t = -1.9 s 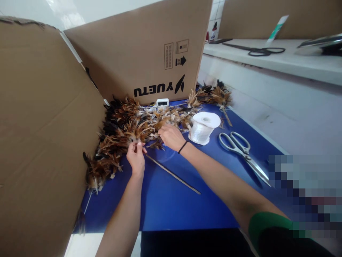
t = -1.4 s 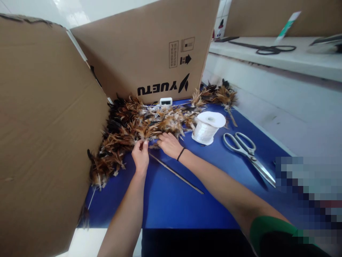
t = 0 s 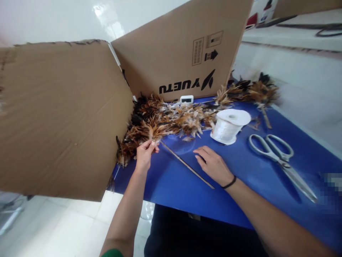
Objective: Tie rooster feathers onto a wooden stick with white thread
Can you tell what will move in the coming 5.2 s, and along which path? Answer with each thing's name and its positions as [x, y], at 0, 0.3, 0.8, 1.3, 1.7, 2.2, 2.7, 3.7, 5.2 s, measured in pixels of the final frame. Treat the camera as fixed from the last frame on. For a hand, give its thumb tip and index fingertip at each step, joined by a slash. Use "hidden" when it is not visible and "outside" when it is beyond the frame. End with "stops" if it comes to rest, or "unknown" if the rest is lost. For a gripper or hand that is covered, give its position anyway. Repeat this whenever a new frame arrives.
small bunch of brown feathers: [153, 135] [132, 141] [140, 143] [151, 156] stops
left hand: [155, 143]/[156, 144] [129, 149]/[130, 146] [142, 151]/[142, 151] [150, 167]/[150, 157] [138, 152]/[140, 148] [121, 144]/[127, 144] [125, 146]/[128, 141] [116, 162]/[116, 162] [127, 156]/[130, 154]
right hand: [198, 155]/[192, 153] [198, 156]/[193, 155] [199, 157]/[194, 156] stops

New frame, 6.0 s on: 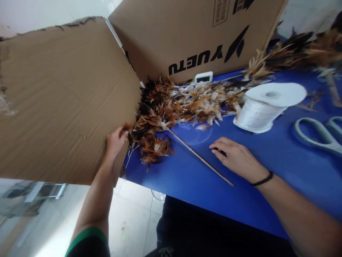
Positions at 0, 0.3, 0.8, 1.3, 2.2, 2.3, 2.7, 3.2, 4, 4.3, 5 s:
wooden stick with feathers tied on: [179, 138] [179, 138] [179, 138] [179, 138] [179, 138] [179, 138] [179, 138] [179, 138] [174, 121] [178, 113] [182, 110]
small bunch of brown feathers: [156, 148] [156, 148] [156, 148] [156, 148] [156, 148] [156, 148] [156, 148] [161, 144] [137, 137] stops
right hand: [215, 149]/[210, 150] [214, 149]/[210, 149] [214, 149]/[210, 149] [215, 149]/[209, 150] [214, 149]/[210, 150] [214, 150]/[209, 150] [215, 149]/[210, 150] [207, 153]/[204, 151] [209, 152]/[199, 144] [214, 148]/[204, 139] [217, 145]/[207, 137]

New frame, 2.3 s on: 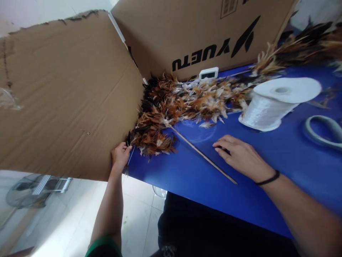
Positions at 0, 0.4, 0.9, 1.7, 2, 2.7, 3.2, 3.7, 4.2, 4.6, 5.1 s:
wooden stick with feathers tied on: [182, 137] [182, 137] [182, 137] [177, 118] [182, 110] [185, 106] [186, 105] [187, 105] [187, 107] [186, 105] [193, 98]
small bunch of brown feathers: [158, 143] [158, 143] [164, 141] [140, 134] [140, 134] [140, 134] [140, 134] [140, 134] [147, 139] [146, 138] [140, 136]
left hand: [131, 146]/[129, 146] [139, 142]/[137, 143] [163, 151]/[168, 145] [159, 132]/[160, 129] [165, 127]/[166, 127] [162, 121]/[163, 120] [162, 123]/[161, 122] [161, 118]/[161, 118] [147, 149]/[147, 148] [152, 147]/[153, 145] [157, 128]/[156, 126]
right hand: [218, 147]/[213, 148] [219, 147]/[213, 147] [210, 150]/[208, 148] [213, 149]/[202, 141] [218, 145]/[208, 136] [222, 143]/[211, 134] [221, 143]/[211, 134] [224, 141]/[212, 133] [222, 144]/[211, 135] [222, 143]/[212, 134] [227, 139]/[217, 130]

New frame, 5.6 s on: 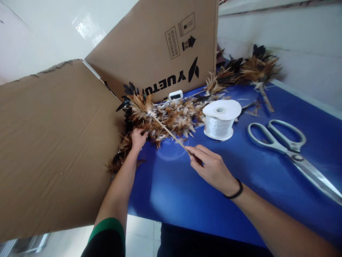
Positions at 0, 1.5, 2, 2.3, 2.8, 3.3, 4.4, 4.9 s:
wooden stick with feathers tied on: [160, 123] [161, 122] [163, 121] [165, 122] [164, 124] [165, 121] [167, 114] [167, 112]
small bunch of brown feathers: [122, 161] [122, 161] [122, 161] [122, 161] [127, 163] [129, 163] [139, 164] [139, 164]
left hand: [146, 133]/[145, 132] [156, 145]/[153, 151] [163, 146]/[160, 148] [149, 148]/[147, 150] [134, 175]/[132, 176] [138, 173]/[140, 171] [145, 130]/[144, 133] [155, 135]/[153, 136]
right hand: [192, 157]/[183, 149] [195, 156]/[184, 148] [196, 156]/[185, 148] [198, 155]/[186, 148] [196, 156]/[184, 148] [197, 155]/[186, 147] [198, 151]/[189, 142] [200, 151]/[190, 142]

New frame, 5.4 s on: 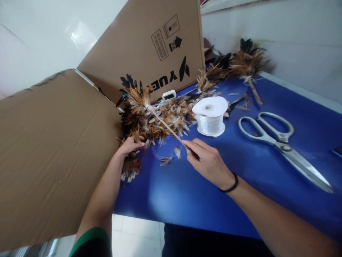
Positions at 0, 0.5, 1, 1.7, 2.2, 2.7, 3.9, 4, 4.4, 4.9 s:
wooden stick with feathers tied on: [157, 116] [156, 118] [157, 118] [157, 117] [157, 115] [157, 114] [153, 123] [153, 125] [160, 127] [163, 131]
left hand: [145, 144]/[144, 141] [153, 141]/[149, 145] [147, 135]/[144, 139] [137, 130]/[136, 133] [158, 137]/[158, 128] [160, 131]/[163, 132] [136, 173]/[136, 173] [134, 170]/[134, 170] [134, 174]/[130, 173] [126, 143]/[130, 142]
right hand: [191, 150]/[180, 143] [190, 151]/[179, 143] [190, 151]/[179, 144] [191, 151]/[179, 143] [191, 150]/[181, 142] [192, 149]/[181, 141] [187, 154]/[177, 148] [187, 155]/[177, 149] [187, 153]/[181, 148] [185, 151]/[185, 147]

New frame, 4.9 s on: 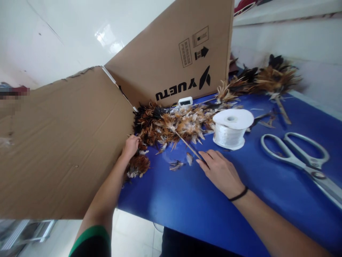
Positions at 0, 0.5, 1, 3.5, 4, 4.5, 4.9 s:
tuft of brown and black feathers: hidden hidden hidden hidden [142, 129] [131, 136] [136, 149]
left hand: [138, 140]/[141, 140] [146, 136]/[145, 136] [138, 134]/[138, 135] [151, 133]/[151, 133] [147, 129]/[148, 130] [137, 141]/[133, 144] [137, 159]/[133, 165]
right hand: [200, 159]/[200, 154] [202, 157]/[199, 155] [202, 158]/[198, 156] [201, 161]/[198, 164] [201, 162]/[198, 165] [200, 164]/[196, 167] [199, 166]/[194, 167]

